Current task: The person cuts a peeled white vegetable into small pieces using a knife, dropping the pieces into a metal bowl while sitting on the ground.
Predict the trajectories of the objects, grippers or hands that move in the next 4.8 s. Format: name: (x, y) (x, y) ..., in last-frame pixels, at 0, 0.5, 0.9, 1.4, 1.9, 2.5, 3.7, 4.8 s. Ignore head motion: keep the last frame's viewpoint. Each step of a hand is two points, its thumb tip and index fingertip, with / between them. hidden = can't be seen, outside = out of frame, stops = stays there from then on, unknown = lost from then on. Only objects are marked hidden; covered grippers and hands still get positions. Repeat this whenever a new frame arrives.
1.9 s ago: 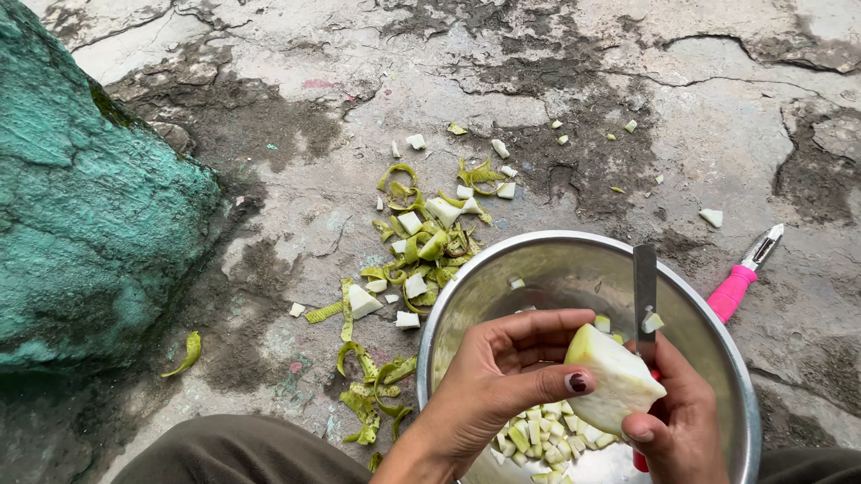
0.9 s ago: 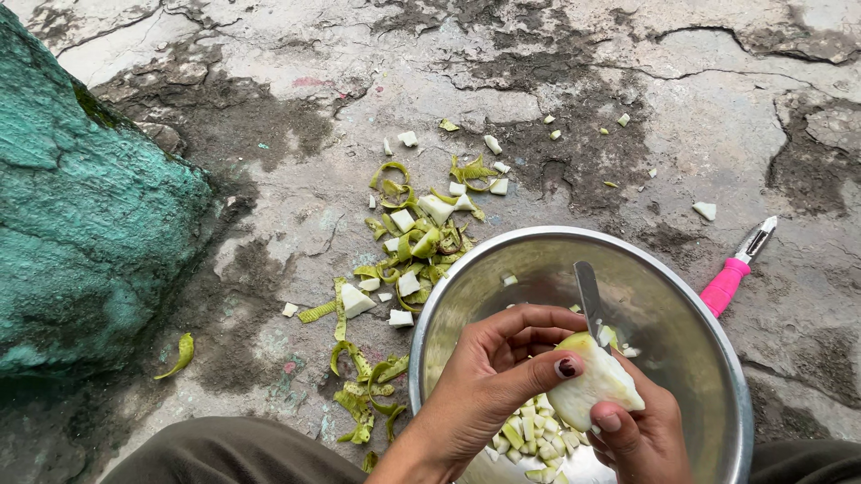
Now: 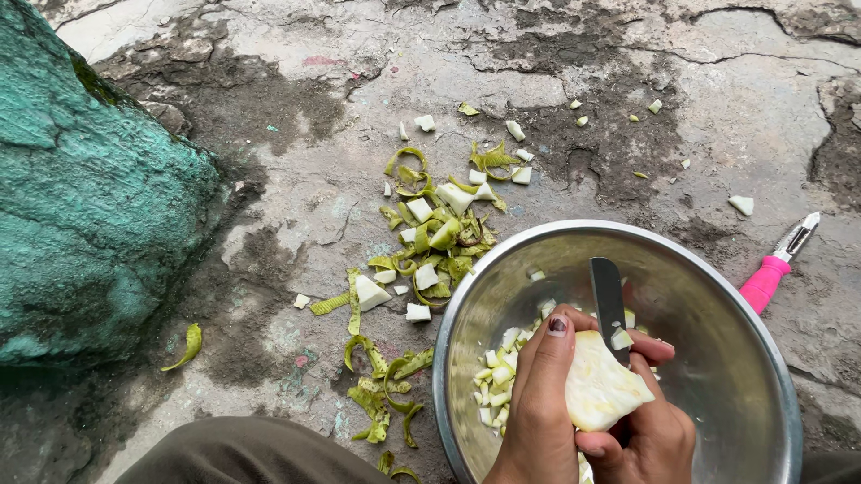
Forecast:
red-handled knife: (616, 343) (609, 320) (552, 335) (617, 359) (612, 348) (519, 356) (619, 368) (608, 356)
peeled pale gourd chunk: (601, 382) (585, 360) (582, 365) (623, 323) (627, 344) (549, 368) (612, 341) (613, 340)
left hand: (555, 316)/(605, 323) (541, 307)/(588, 324) (533, 313)/(580, 320) (634, 348)/(604, 279) (646, 389)/(614, 301) (489, 299)/(521, 330) (630, 374)/(599, 308) (636, 384)/(600, 283)
right hand: (589, 438)/(606, 353) (577, 407)/(601, 338) (558, 410)/(549, 382) (664, 357)/(597, 389) (665, 365)/(607, 367) (532, 419)/(518, 394) (655, 344)/(635, 425) (639, 369)/(584, 371)

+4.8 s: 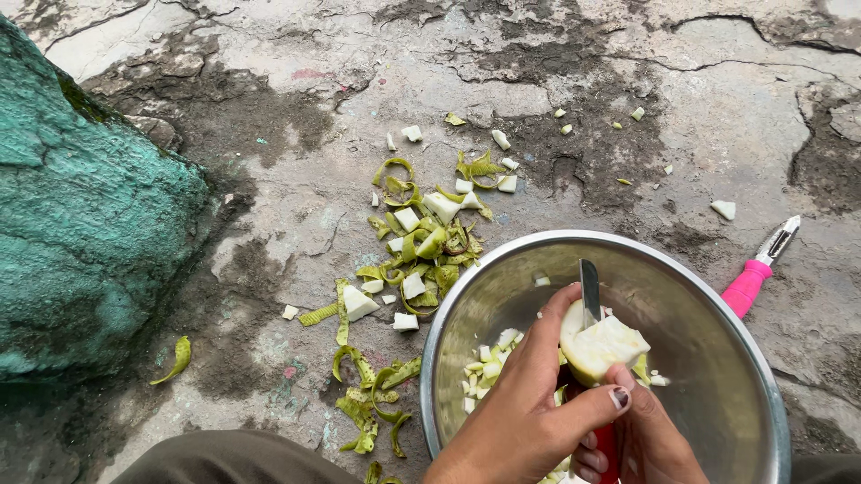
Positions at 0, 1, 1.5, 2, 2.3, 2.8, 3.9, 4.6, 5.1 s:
red-handled knife: (599, 360) (589, 338) (568, 315) (600, 348) (623, 372) (613, 389) (615, 363) (628, 359) (592, 335)
peeled pale gourd chunk: (600, 344) (592, 368) (590, 355) (571, 332) (570, 338) (575, 359) hidden (508, 315) (508, 315)
white gourd core piece: hidden hidden hidden (620, 322) (650, 320) (612, 332) (555, 335) (595, 357) (596, 358)
left hand: (616, 389)/(582, 288) (564, 345)/(576, 331) (568, 335)/(573, 313) (618, 347)/(535, 279) (619, 359)/(556, 310) (571, 383)/(584, 318) (559, 351)/(550, 290) (566, 328)/(591, 336) (566, 326)/(585, 355)
right hand: (629, 372)/(576, 376) (605, 380)/(554, 394) (603, 377)/(544, 381) (620, 368)/(579, 407) (652, 354)/(623, 436) (609, 356)/(633, 438) (585, 389)/(619, 353) (592, 382)/(614, 333) (601, 381)/(593, 373)

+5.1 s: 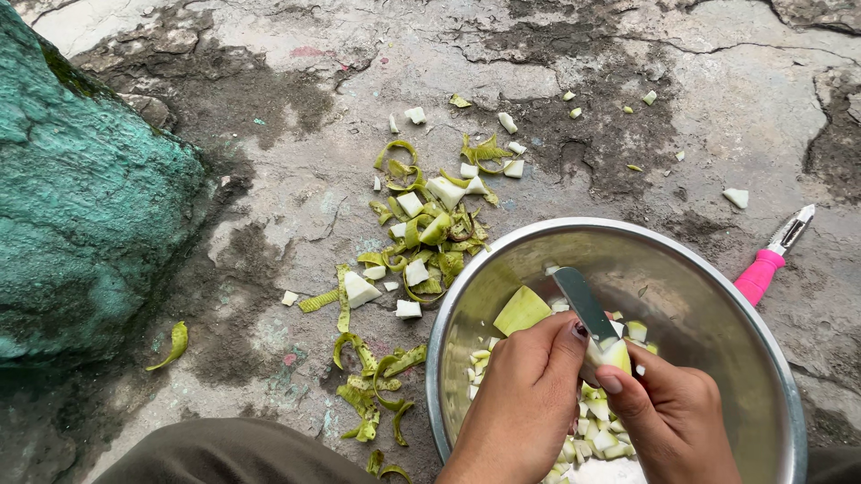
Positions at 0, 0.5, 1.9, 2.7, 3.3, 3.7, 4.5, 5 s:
red-handled knife: (600, 329) (585, 335) (614, 348) (628, 344) (634, 350) (620, 345) (653, 357) (657, 348)
peeled pale gourd chunk: (522, 311) (522, 311) (522, 311) (522, 311) (522, 311) (522, 311) (522, 311) (555, 346)
white gourd core piece: (607, 354) (444, 252) (410, 274) stops
left hand: (578, 321)/(596, 352) (429, 265)/(429, 232) (598, 343)/(600, 325) (607, 354)/(609, 341) (597, 344)/(605, 327) (602, 351)/(605, 338) (523, 329)/(543, 316) (521, 353)/(541, 326)
right hand: (609, 377)/(600, 368) (597, 362)/(597, 371) (637, 331)/(628, 348) (626, 365)/(601, 368) (645, 328)/(625, 394) (630, 343)/(610, 392) (677, 317)/(645, 377) (624, 351)/(633, 372)

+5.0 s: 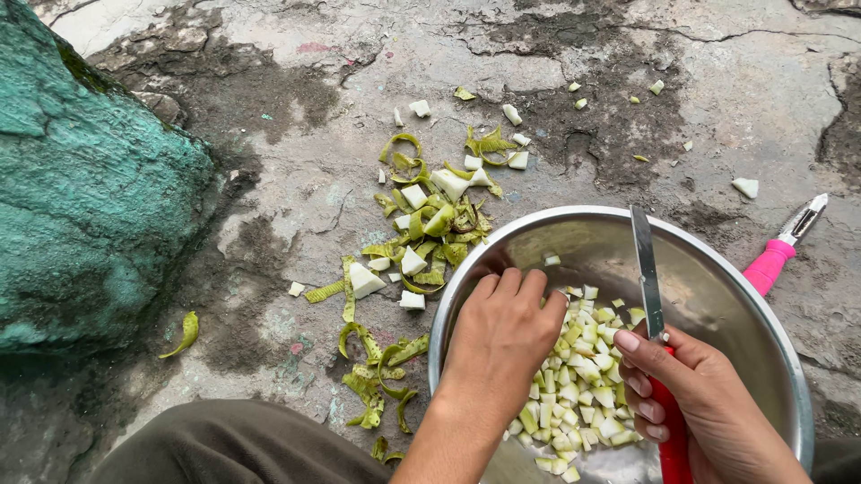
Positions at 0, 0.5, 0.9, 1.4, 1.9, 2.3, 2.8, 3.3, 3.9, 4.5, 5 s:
red-handled knife: (657, 336) (630, 344) (656, 344) (678, 345) (651, 341) (663, 332) (645, 302) (633, 347) (671, 327) (627, 328) (653, 339)
peeled pale gourd chunk: (546, 312) (576, 348) (579, 350) (552, 336) (595, 337) (616, 352) (625, 349) (573, 311) (546, 306) (525, 313) (523, 320)
pale green gourd wedge: hidden hidden hidden hidden hidden hidden hidden (686, 312) (621, 319) (605, 328) (605, 348)
left hand: (520, 342)/(540, 315) (575, 388)/(571, 318) (577, 380)/(566, 313) (540, 364)/(543, 305) (583, 379)/(563, 305) (603, 391)/(605, 318) (608, 385)/(611, 312) (589, 355)/(577, 288) (552, 338)/(552, 286) (517, 351)/(532, 316) (589, 386)/(613, 310)
right hand: (624, 340)/(633, 360) (622, 346)/(610, 353) (613, 362)/(620, 330) (612, 358)/(636, 339) (646, 368)/(630, 320) (648, 400)/(632, 314) (635, 400)/(620, 336) (631, 384)/(612, 414) (672, 335)/(646, 325) (602, 339)/(630, 321) (607, 351)/(621, 331)

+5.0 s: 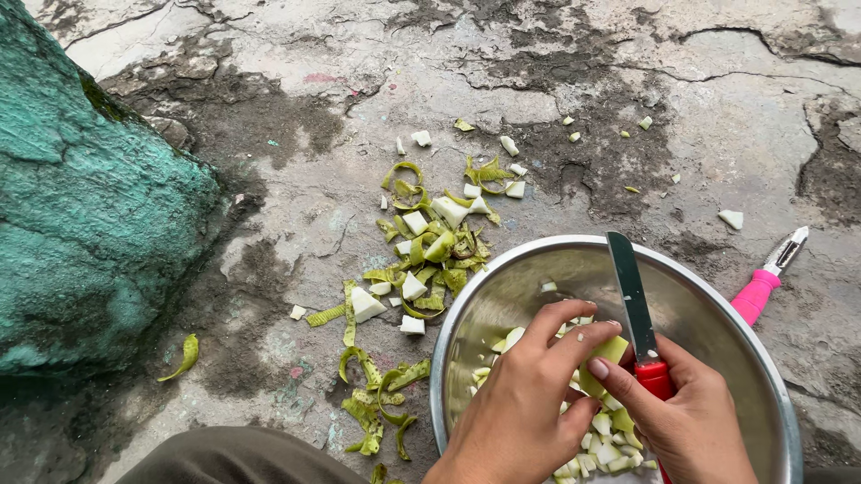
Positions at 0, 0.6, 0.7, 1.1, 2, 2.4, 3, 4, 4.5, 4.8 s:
red-handled knife: (647, 356) (643, 340) (625, 323) (499, 192) (489, 225) (597, 299) (626, 344) (572, 337) (456, 242) (484, 255)
pale green gourd wedge: (601, 366) (540, 302) (512, 277) (392, 247) (430, 254) (571, 311) (611, 371) (587, 336) (446, 228) (415, 236)
left hand: (586, 403)/(609, 329) (567, 333)/(526, 266) (543, 299)/(499, 232) (411, 257)/(372, 215) (399, 242)/(417, 233) (546, 351)/(550, 283) (599, 421)/(600, 329) (583, 375)/(576, 278) (456, 266)/(417, 202) (420, 247)/(404, 213)
right hand: (603, 368)/(616, 348) (647, 347)/(616, 334) (628, 333)/(599, 324) (496, 187)/(478, 234) (491, 206)/(473, 231) (596, 331)/(579, 299) (632, 406)/(594, 327) (598, 368)/(587, 405) (474, 244)/(511, 306) (474, 204)/(491, 282)

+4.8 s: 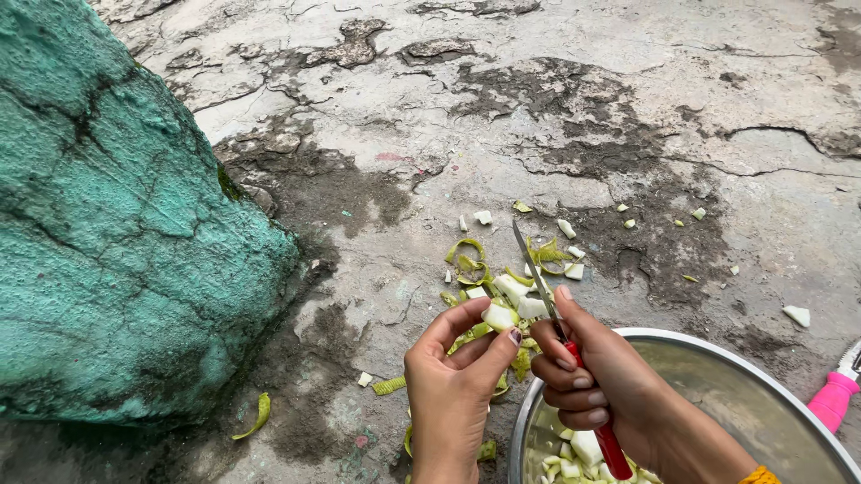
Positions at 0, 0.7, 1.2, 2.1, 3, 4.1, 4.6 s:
red-handled knife: (565, 339) (680, 403) (723, 445) (728, 443) (710, 443) (645, 445) (598, 467)
pale green gourd wedge: (500, 317) (650, 420) (694, 468) (691, 440) (679, 440) (578, 373) (507, 331)
left hand: (510, 332)/(489, 294) (663, 445)/(662, 401) outside/(709, 445) (665, 443)/(652, 427) (632, 428)/(626, 365) (583, 373)/(571, 349) (512, 330)/(501, 317)
right hand: (553, 289)/(573, 367) (688, 447)/(656, 423) outside/(691, 464) (710, 462)/(681, 428) (697, 455)/(663, 427) (617, 461)/(613, 462) (568, 482)/(577, 454)

